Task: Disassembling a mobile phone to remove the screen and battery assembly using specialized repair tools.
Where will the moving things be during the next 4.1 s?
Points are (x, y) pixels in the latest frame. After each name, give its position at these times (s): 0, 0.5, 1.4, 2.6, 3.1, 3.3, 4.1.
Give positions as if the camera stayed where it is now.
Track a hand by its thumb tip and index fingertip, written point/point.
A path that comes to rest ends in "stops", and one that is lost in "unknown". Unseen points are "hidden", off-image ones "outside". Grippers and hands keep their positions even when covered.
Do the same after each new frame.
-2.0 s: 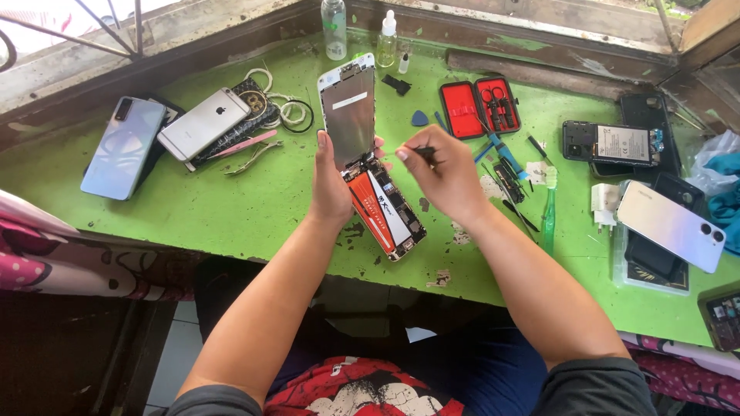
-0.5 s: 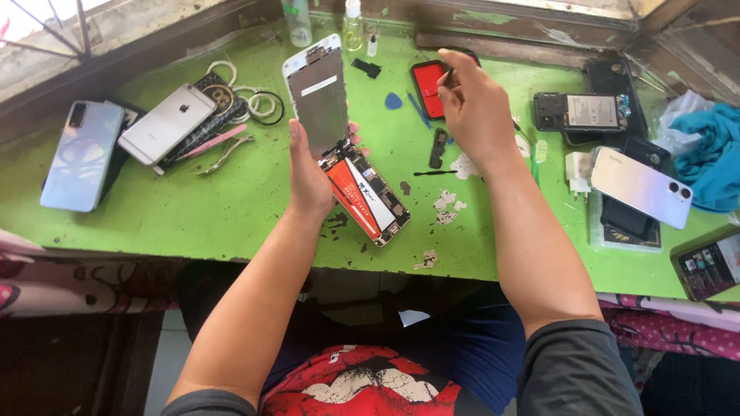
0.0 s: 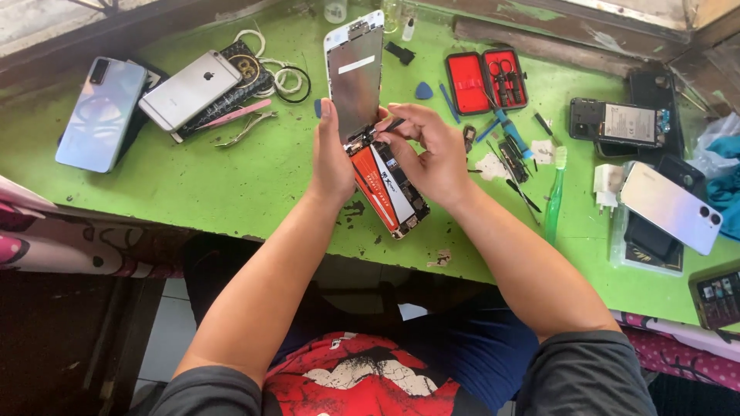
right hand: (387, 137)/(392, 107) (377, 136)/(378, 110) (374, 135)/(373, 114) (379, 139)/(371, 128) (375, 134)/(378, 129) (377, 137)/(378, 132) (378, 137)/(385, 130)

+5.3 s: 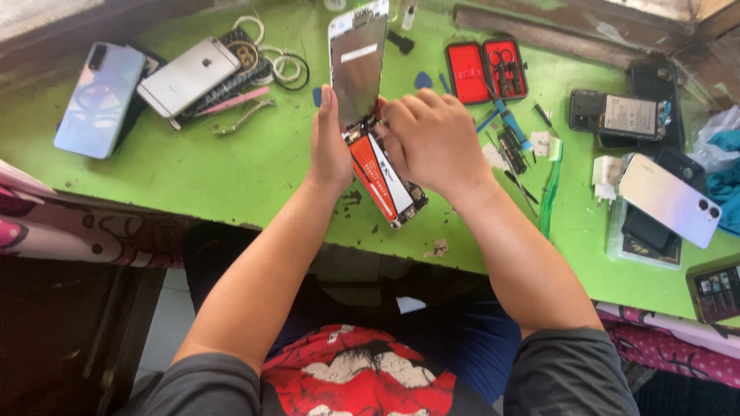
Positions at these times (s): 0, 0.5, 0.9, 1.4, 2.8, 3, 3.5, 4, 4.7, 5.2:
small black screwdriver: hidden hidden hidden hidden hidden hidden hidden (533, 124) (535, 160) (535, 160)
left hand: (332, 93)/(378, 81) (326, 91)/(376, 95) (323, 89)/(373, 91) (323, 92)/(378, 92) (328, 92)/(375, 79) (322, 95)/(375, 91) (327, 92)/(372, 98) (324, 93)/(367, 87) (320, 99)/(367, 92) (321, 98)/(372, 89)
right hand: (382, 132)/(394, 126) (378, 131)/(395, 129) (375, 129)/(390, 128) (375, 129)/(385, 128) (375, 125)/(388, 124) (374, 130)/(393, 129) (368, 113)/(399, 135) (529, 107)/(533, 126) (374, 210)/(407, 165) (526, 193)/(534, 197)

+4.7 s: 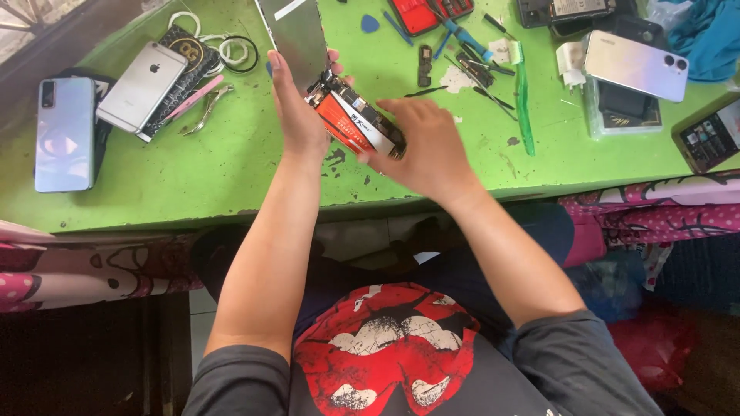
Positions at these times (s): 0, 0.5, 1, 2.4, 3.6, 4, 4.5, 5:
thin metal pry tool: (494, 98) (496, 98) (459, 84) (393, 97) (389, 102) stops
right hand: (360, 154)/(379, 103) (501, 99)/(510, 101) (464, 102)/(467, 88) (374, 95)/(369, 95) (368, 101)/(363, 95) (373, 102)/(364, 93) stops

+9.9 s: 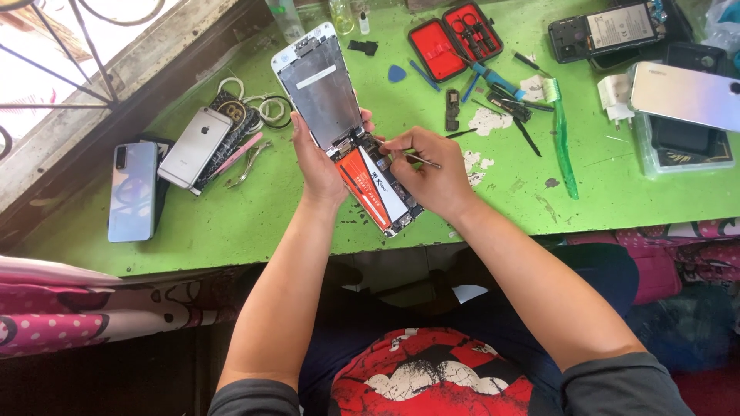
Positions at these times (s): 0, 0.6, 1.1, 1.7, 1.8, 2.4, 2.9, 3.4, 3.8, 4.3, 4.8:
thin metal pry tool: (410, 155) (411, 155) (410, 156) (409, 154) (410, 155) (410, 154) (406, 168) (402, 171) stops
left hand: (294, 117)/(346, 98) (293, 118)/(348, 100) (294, 118)/(346, 97) (294, 117)/(347, 97) (294, 117)/(348, 97) (296, 117)/(348, 97) (299, 116)/(353, 102) stops
right hand: (394, 155)/(386, 147) (395, 155)/(385, 145) (394, 154)/(385, 145) (393, 153)/(384, 145) (394, 152)/(384, 145) (393, 152)/(386, 145) (382, 161)/(376, 159) stops

